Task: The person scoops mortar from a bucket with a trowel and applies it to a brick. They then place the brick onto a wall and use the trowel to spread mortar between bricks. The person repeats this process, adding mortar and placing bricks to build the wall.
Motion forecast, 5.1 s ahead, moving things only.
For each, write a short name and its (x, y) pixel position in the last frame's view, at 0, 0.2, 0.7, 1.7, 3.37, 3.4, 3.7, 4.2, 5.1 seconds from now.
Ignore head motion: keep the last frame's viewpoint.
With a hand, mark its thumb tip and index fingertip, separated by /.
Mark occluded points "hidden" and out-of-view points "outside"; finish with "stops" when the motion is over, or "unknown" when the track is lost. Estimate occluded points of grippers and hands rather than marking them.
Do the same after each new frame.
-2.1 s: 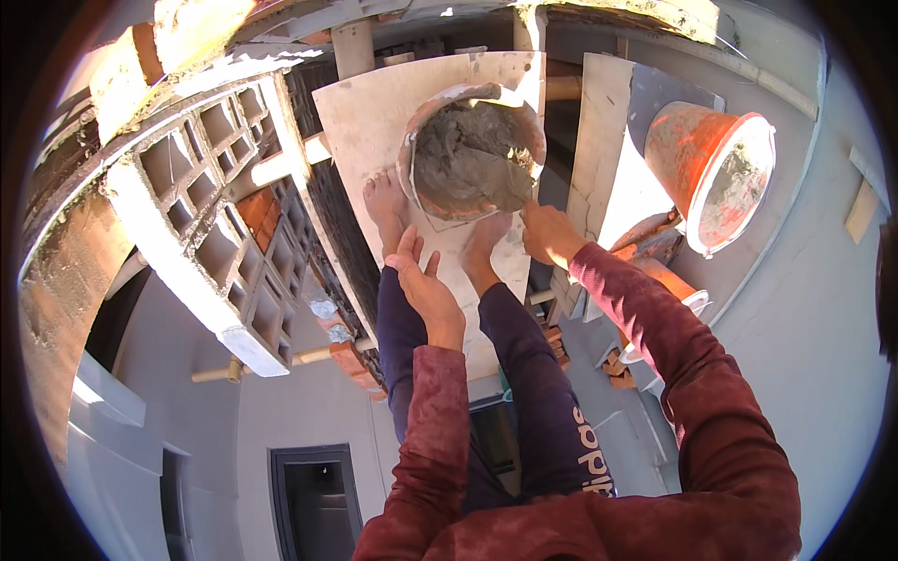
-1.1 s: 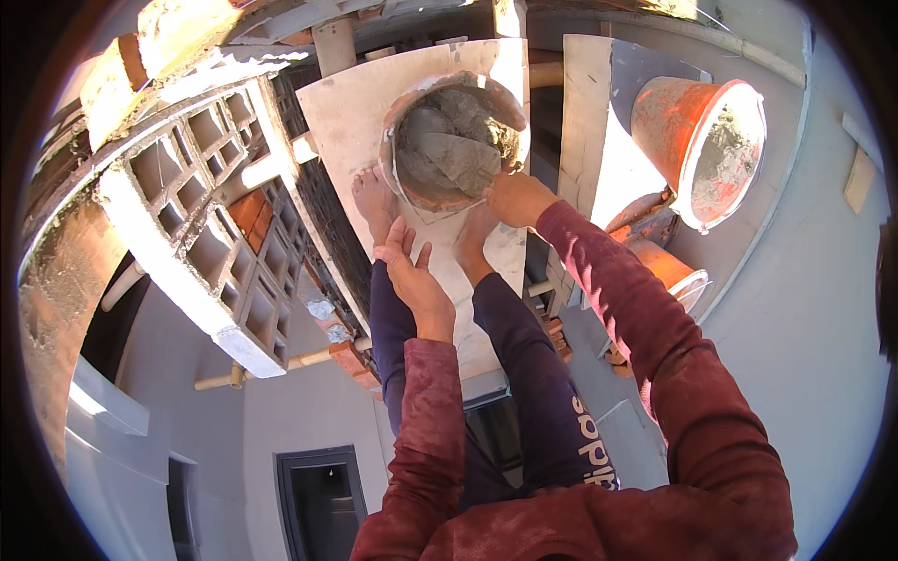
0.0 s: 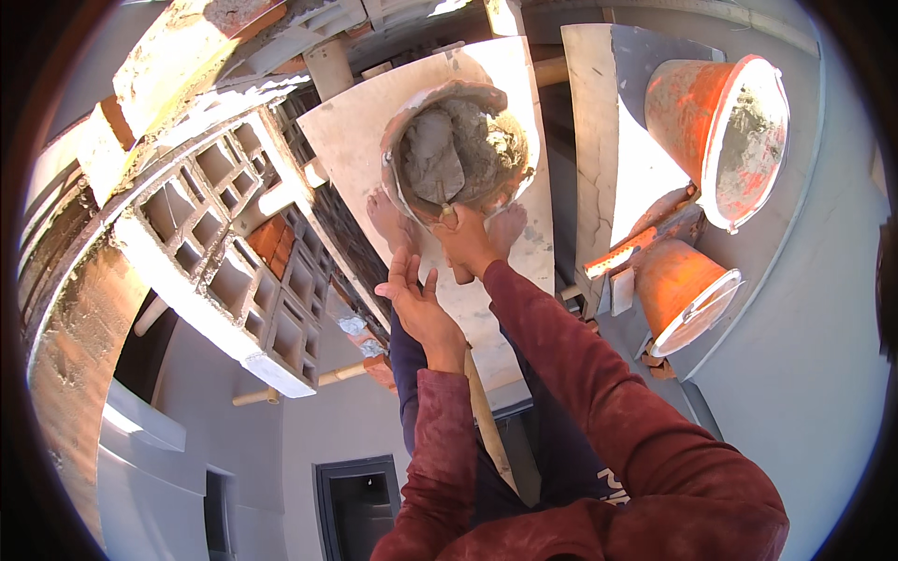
metal trowel with wooden handle: (442, 180) (449, 186) (524, 95) outside (578, 159) (563, 162) (469, 146) (479, 183) (443, 195)
left hand: (375, 285)/(400, 251) (398, 293)/(416, 263) (448, 410)/(428, 383) (423, 409)/(412, 382) (442, 401)/(432, 376) (443, 402)/(433, 378) (459, 416)/(448, 392) (472, 409)/(462, 388) (461, 411)/(453, 389)
right hand: (432, 227)/(442, 225) (441, 241)/(451, 236) (483, 192)/(485, 191) (577, 13)/(546, 26) (586, 245)/(600, 230) (570, 246)/(585, 229) (484, 189)/(486, 176) (517, 220)/(508, 217) (469, 252)/(461, 239)

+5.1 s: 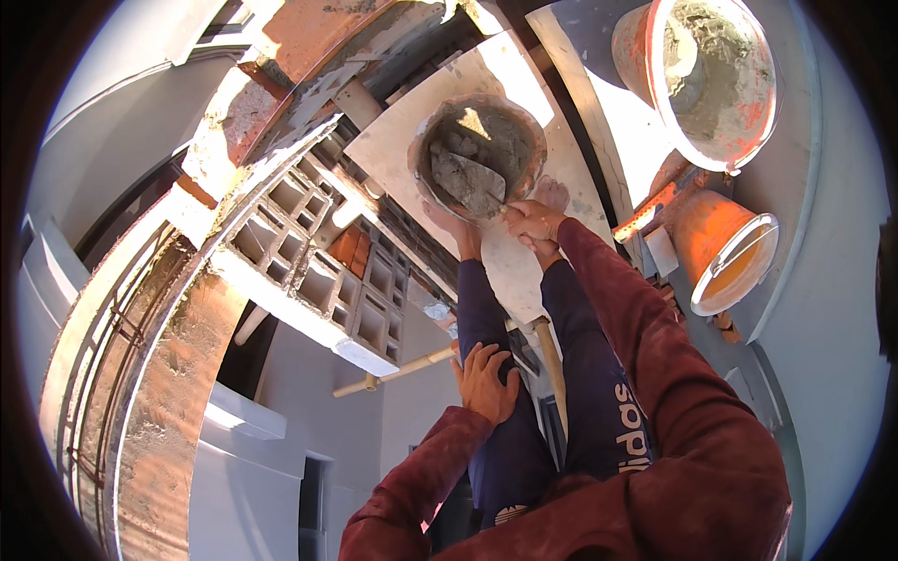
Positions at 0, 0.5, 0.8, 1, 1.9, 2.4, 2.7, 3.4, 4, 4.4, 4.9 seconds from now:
metal trowel with wooden handle: (478, 188) (483, 176) (486, 7) outside outside outside outside (505, 50) (418, 89) (500, 128) (499, 156)
left hand: (513, 374)/(506, 354) (490, 366)/(483, 344) (485, 363)/(477, 342) (482, 366)/(475, 346) (491, 356)/(485, 337) (496, 355)/(488, 338) (500, 359)/(494, 342) (489, 366)/(484, 348) (490, 375)/(486, 357) (507, 370)/(499, 354) (519, 373)/(509, 356)
right hand: (510, 233)/(503, 223) (510, 261)/(491, 237) (531, 114)/(484, 96) outside outside/(466, 3) outside outside (517, 98)/(502, 121) (430, 139)/(427, 156) (530, 179)/(537, 163) (527, 197)/(530, 187)

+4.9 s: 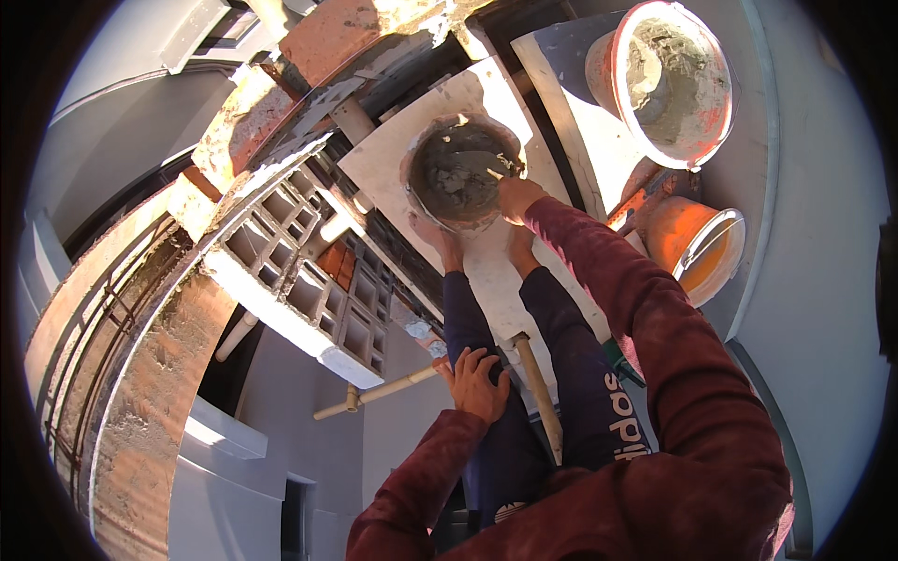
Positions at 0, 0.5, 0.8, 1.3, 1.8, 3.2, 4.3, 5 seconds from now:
metal trowel with wooden handle: (483, 171) (467, 200) (471, 208) (510, 123) outside (519, 175) (472, 204) (498, 209)
right hand: (508, 209)/(511, 200) (484, 235)/(489, 230) (498, 251)/(486, 233) (519, 224)/(510, 191) (542, 8)/(508, 1) (544, 233)/(549, 218) (501, 232)/(492, 225) (538, 270)/(520, 249)

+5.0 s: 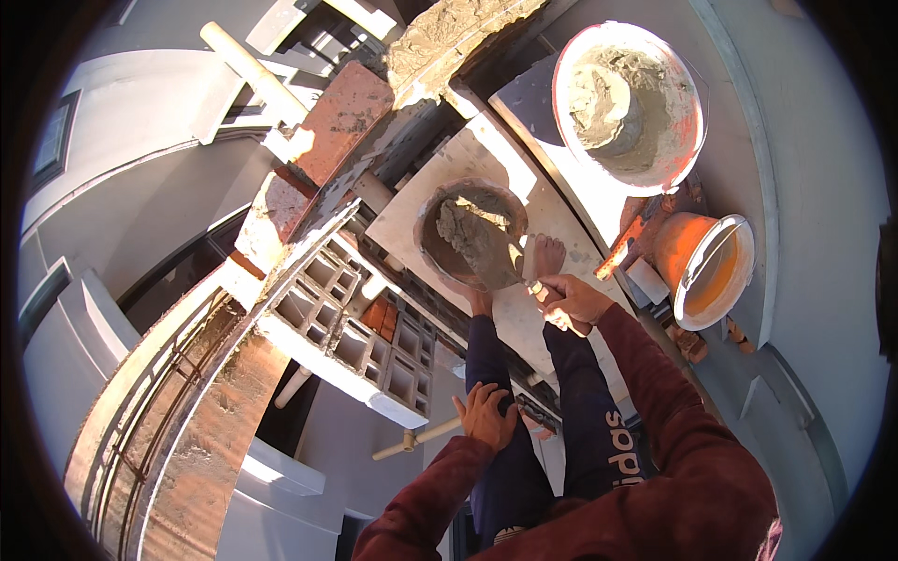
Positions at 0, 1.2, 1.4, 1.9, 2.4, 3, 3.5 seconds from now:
metal trowel with wooden handle: (501, 262) (451, 131) (460, 152) (484, 246) hidden hidden hidden
left hand: (514, 409)/(505, 393) (505, 411)/(497, 397) (497, 411)/(490, 396) (476, 401)/(464, 377) (609, 417)/(608, 382) (738, 519)/(763, 489) (735, 494)/(768, 468)
right hand: (543, 313)/(527, 295) (459, 170)/(470, 180) (467, 201)/(479, 212) (488, 293)/(495, 272) (596, 420)/(591, 395) (586, 424)/(577, 416) (618, 378)/(617, 373)

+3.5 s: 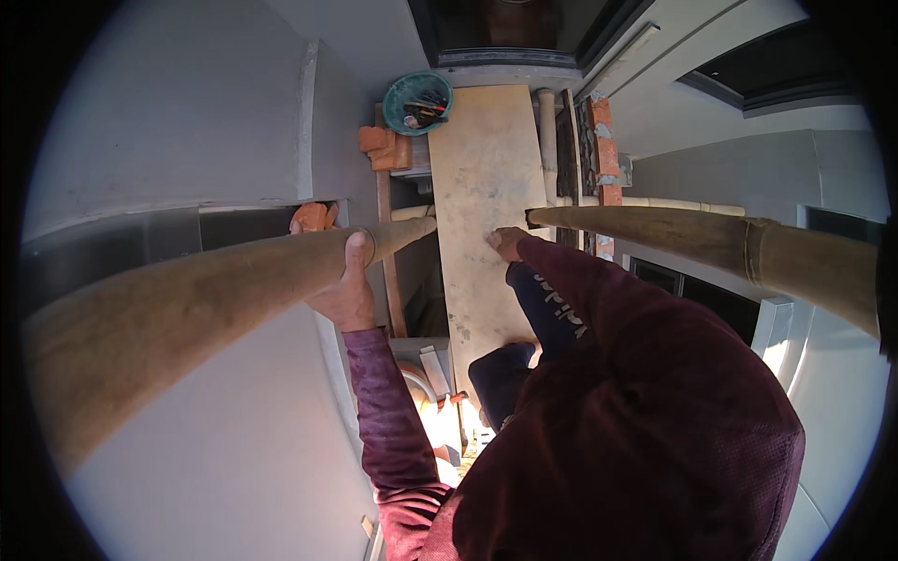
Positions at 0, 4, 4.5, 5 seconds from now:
whole red brick: (391, 157) (384, 139) (399, 143) (427, 354)
right hand: (490, 243)/(488, 232) (372, 162)/(386, 158) (392, 166)/(396, 173) (475, 237)/(479, 249)

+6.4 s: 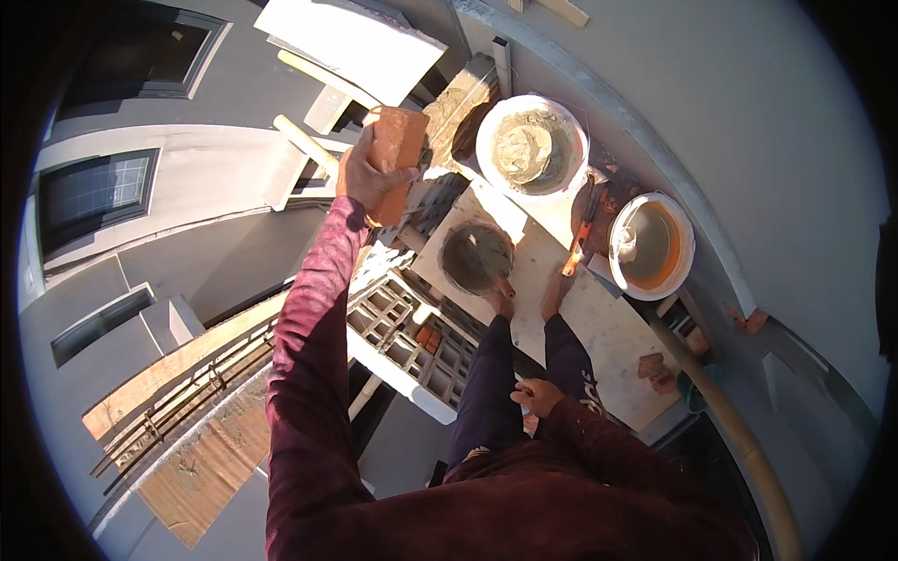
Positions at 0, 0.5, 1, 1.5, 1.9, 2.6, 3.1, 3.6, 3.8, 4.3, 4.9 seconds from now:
metal trowel with wooden handle: (492, 268) (492, 268) (492, 268) (492, 268) (500, 269) (499, 251) (441, 143) (432, 137) (431, 134) (437, 122) (427, 116)
whole red brick: (393, 157) (419, 127) (426, 123) (429, 129) (434, 125) (416, 137) (417, 139) (417, 142) (417, 140) (420, 134) (418, 128)
left hand: (418, 174)/(385, 124) (429, 145)/(409, 104) (444, 135)/(427, 91) (442, 137)/(422, 95) (442, 139)/(424, 95) (423, 160)/(395, 129) (419, 160)/(397, 131) (418, 158)/(398, 130) (420, 158)/(397, 130) (423, 160)/(405, 130) (426, 145)/(420, 119)
right hand: (513, 396)/(518, 387) (503, 403)/(509, 403) (491, 397)/(501, 401) (508, 320)/(522, 306) (497, 302)/(514, 290) (532, 304)/(536, 291) (455, 196)/(454, 184) (443, 181)/(446, 167) (441, 178)/(439, 154) (442, 166)/(442, 142) (433, 159)/(433, 138)

